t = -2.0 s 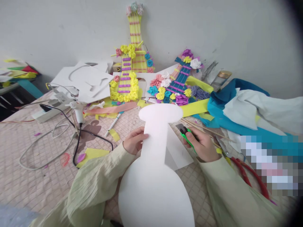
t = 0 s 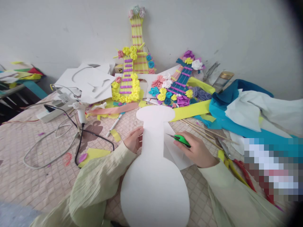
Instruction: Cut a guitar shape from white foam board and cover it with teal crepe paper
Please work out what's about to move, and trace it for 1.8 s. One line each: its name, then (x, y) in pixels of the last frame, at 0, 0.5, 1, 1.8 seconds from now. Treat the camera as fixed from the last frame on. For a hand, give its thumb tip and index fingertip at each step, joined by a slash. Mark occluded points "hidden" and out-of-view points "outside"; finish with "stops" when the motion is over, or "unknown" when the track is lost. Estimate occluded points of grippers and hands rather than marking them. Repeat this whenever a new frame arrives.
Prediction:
right hand: (176, 142)/(175, 137) (176, 142)/(175, 137) (177, 143)/(175, 137) (179, 155)/(171, 143)

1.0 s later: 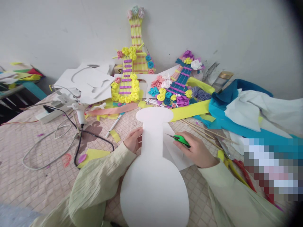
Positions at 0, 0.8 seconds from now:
right hand: (176, 143)/(175, 137) (179, 155)/(171, 143)

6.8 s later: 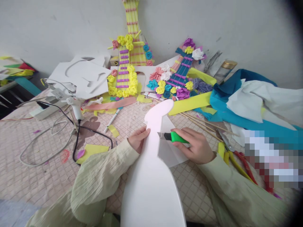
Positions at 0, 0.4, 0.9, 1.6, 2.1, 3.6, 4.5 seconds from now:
right hand: (175, 142)/(172, 132) (175, 140)/(173, 130) (177, 138)/(174, 129) (178, 136)/(177, 126) (179, 136)/(178, 125) (190, 134)/(185, 129) (199, 130)/(189, 134)

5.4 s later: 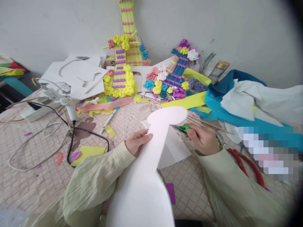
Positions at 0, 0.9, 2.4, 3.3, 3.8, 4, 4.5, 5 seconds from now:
left hand: (155, 137)/(158, 133) (153, 134)/(154, 130) (147, 128)/(149, 126) (149, 133)/(157, 125) (152, 135)/(155, 124) (151, 133)/(153, 124) (148, 130)/(144, 117) (148, 130)/(144, 117)
right hand: (188, 130)/(181, 129) (188, 132)/(181, 128) (175, 133)/(175, 130) (167, 141)/(163, 131) (165, 141)/(160, 130) (168, 138)/(165, 131) (176, 139)/(173, 139) (173, 146)/(169, 148)

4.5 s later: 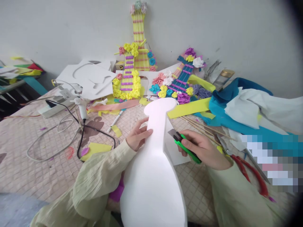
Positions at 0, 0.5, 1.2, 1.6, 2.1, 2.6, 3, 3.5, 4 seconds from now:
right hand: (180, 141)/(177, 141) (177, 147)/(173, 149) (179, 152)/(175, 155) (181, 151)/(176, 151) (178, 151)/(174, 151) (181, 151)/(176, 148) (182, 150)/(171, 140) (182, 152)/(172, 144) (180, 152)/(171, 143)

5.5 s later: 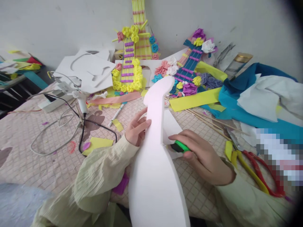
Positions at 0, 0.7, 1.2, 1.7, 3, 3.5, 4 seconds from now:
left hand: (152, 121)/(149, 108) (153, 122)/(150, 109) (151, 122)/(149, 108) (153, 123)/(151, 109) (113, 107)/(140, 103) (124, 110)/(148, 103) unknown
right hand: (186, 154)/(170, 139) (181, 155)/(168, 141) (186, 159)/(170, 144) (183, 154)/(170, 140) (191, 133)/(190, 130) (185, 138)/(182, 133) (191, 142)/(185, 137)

